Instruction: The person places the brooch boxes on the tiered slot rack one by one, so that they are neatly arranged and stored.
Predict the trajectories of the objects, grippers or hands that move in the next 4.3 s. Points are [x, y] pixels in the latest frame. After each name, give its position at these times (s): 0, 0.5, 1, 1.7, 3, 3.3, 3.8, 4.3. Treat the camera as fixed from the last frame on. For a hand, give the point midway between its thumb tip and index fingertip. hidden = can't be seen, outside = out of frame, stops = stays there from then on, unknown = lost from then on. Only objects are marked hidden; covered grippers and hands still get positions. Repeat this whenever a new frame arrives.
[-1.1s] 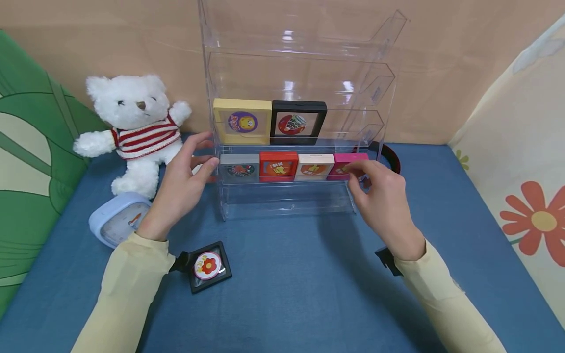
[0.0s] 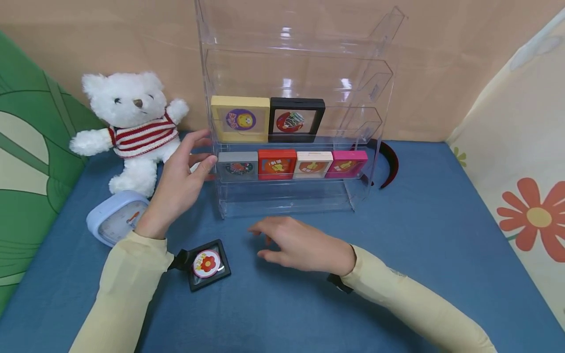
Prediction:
black brooch box with red flower badge: [207, 265] [207, 265] [207, 265] [210, 264] [237, 242] [252, 219] [261, 199] [249, 195]
right hand: [251, 246] [231, 251] [220, 256] [219, 261] [248, 236] [264, 215] [274, 198] [260, 195]

